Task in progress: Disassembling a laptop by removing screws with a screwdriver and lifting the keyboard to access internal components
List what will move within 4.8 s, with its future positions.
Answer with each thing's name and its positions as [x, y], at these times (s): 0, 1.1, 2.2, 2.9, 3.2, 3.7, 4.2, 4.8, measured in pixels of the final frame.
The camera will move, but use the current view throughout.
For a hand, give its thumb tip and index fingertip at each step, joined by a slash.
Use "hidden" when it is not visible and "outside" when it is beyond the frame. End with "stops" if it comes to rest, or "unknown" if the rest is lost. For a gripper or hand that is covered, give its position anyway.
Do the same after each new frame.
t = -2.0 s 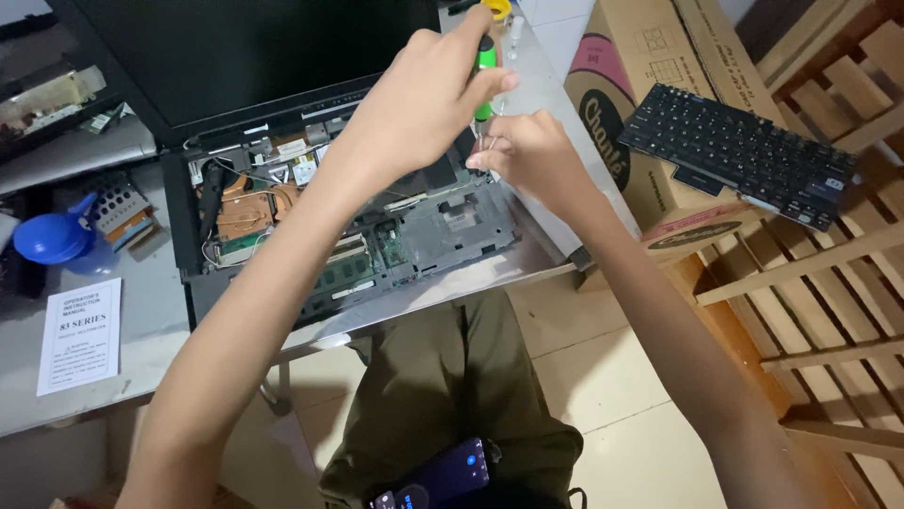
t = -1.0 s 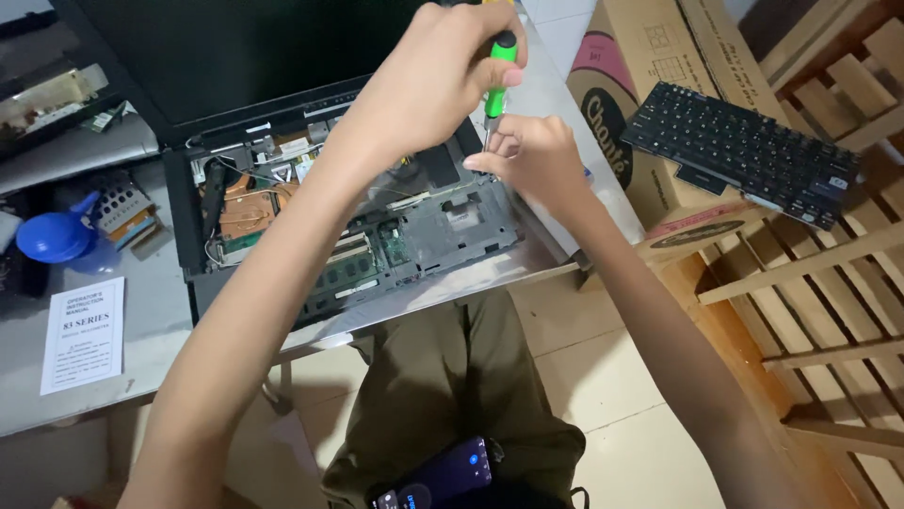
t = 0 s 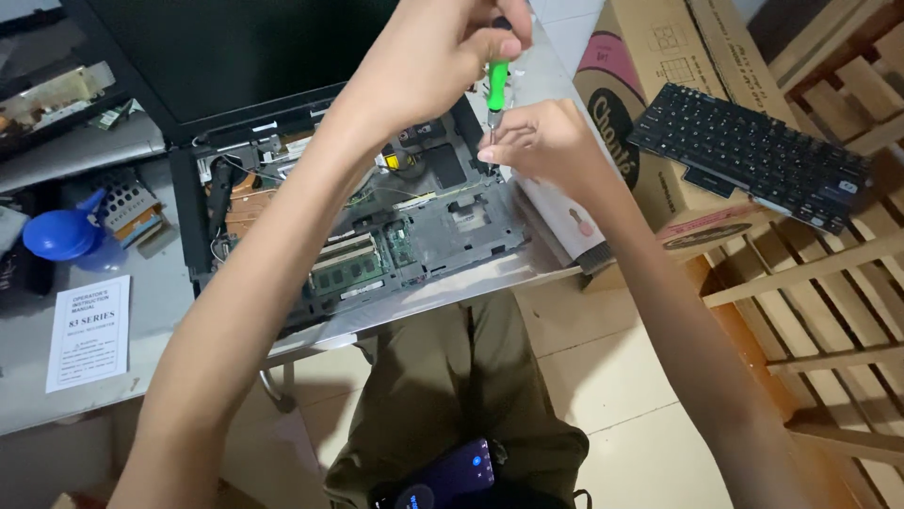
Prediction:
green-handled screwdriver: [497, 91] [489, 90] [506, 106] [494, 96] [505, 103] [510, 113] [501, 92] [517, 113]
left hand: [507, 39]/[518, 44] [514, 43]/[465, 47] [549, 72]/[510, 71] [517, 63]/[486, 50] [533, 68]/[480, 64] [497, 88]/[524, 84] [534, 74]/[509, 49] [513, 95]/[534, 105]
right hand: [483, 153]/[508, 163] [490, 147]/[495, 158] [485, 155]/[510, 158] [476, 154]/[509, 160] [479, 157]/[510, 160] [492, 156]/[496, 166] [495, 153]/[497, 146] [490, 161]/[530, 162]

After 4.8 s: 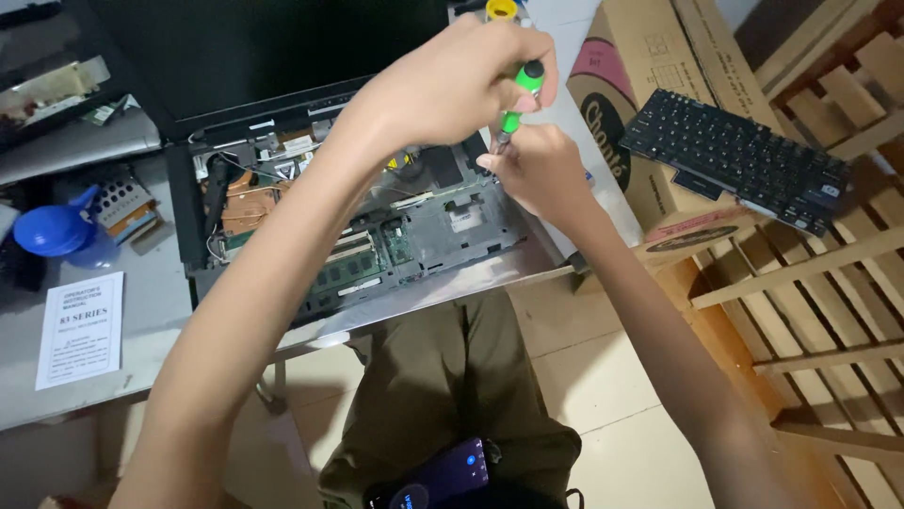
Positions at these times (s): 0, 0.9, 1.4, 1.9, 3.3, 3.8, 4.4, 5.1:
green-handled screwdriver: [514, 113] [35, 211] [416, 330] [425, 387] [29, 244] [138, 230] outside outside
left hand: [511, 96]/[531, 106] [22, 186]/[54, 193] [438, 324]/[429, 323] [441, 376]/[441, 374] outside/[61, 228] [95, 221]/[152, 210] outside outside
right hand: [486, 162]/[525, 163] [494, 125]/[481, 183] [398, 75]/[404, 82] [400, 64]/[408, 63] [208, 241]/[206, 233] [297, 215]/[301, 217] [342, 186]/[348, 203] [327, 218]/[329, 223]

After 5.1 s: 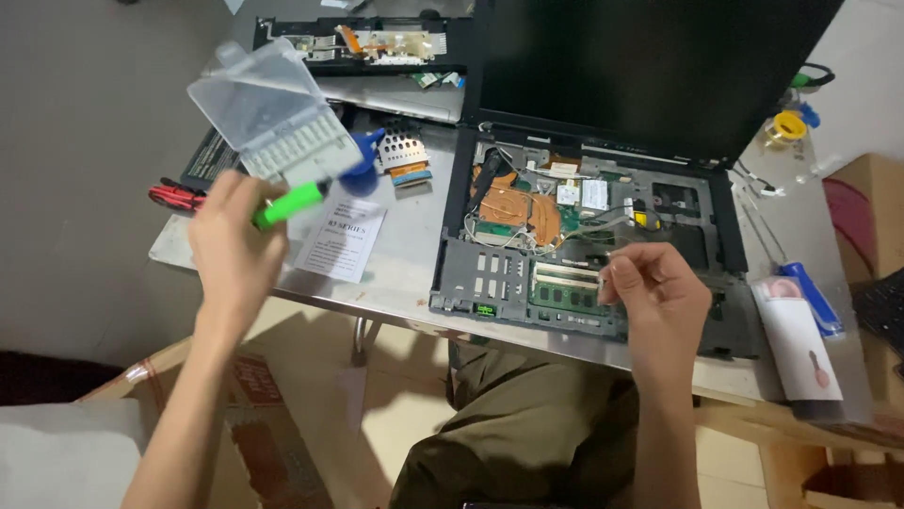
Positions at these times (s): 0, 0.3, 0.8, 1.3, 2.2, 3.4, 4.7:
green-handled screwdriver: [275, 212] [336, 302] [265, 297] [210, 300] [200, 307] [302, 289] [311, 287]
clear plastic screwdriver bit case: [280, 124] [350, 214] stops
left hand: [278, 214]/[284, 204] [346, 295]/[343, 285] [309, 284]/[284, 271] [243, 281]/[249, 298] [232, 283]/[259, 313] [337, 273]/[353, 290] [347, 270]/[364, 298]
right hand: [619, 256]/[612, 259] [518, 252]/[514, 250] [385, 207]/[388, 208] [374, 206]/[385, 216] [366, 221]/[372, 225] [476, 225]/[475, 226] [463, 224]/[465, 235]

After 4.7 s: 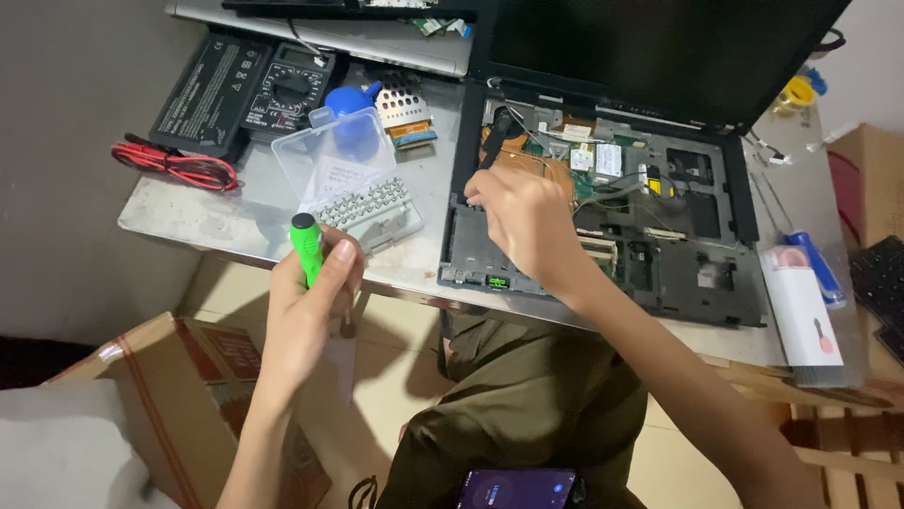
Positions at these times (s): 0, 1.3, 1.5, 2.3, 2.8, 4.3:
green-handled screwdriver: [311, 263] [391, 229] [394, 227] [405, 250] [417, 219] [448, 126]
left hand: [351, 243]/[369, 274] [393, 201]/[417, 219] [404, 203]/[422, 219] [435, 228]/[435, 249] [439, 206]/[461, 215] [458, 110]/[433, 135]
right hand: [472, 193]/[473, 205] [516, 237]/[518, 211] [525, 238]/[544, 231] [517, 271]/[549, 265] [515, 264]/[519, 240] [491, 174]/[467, 186]

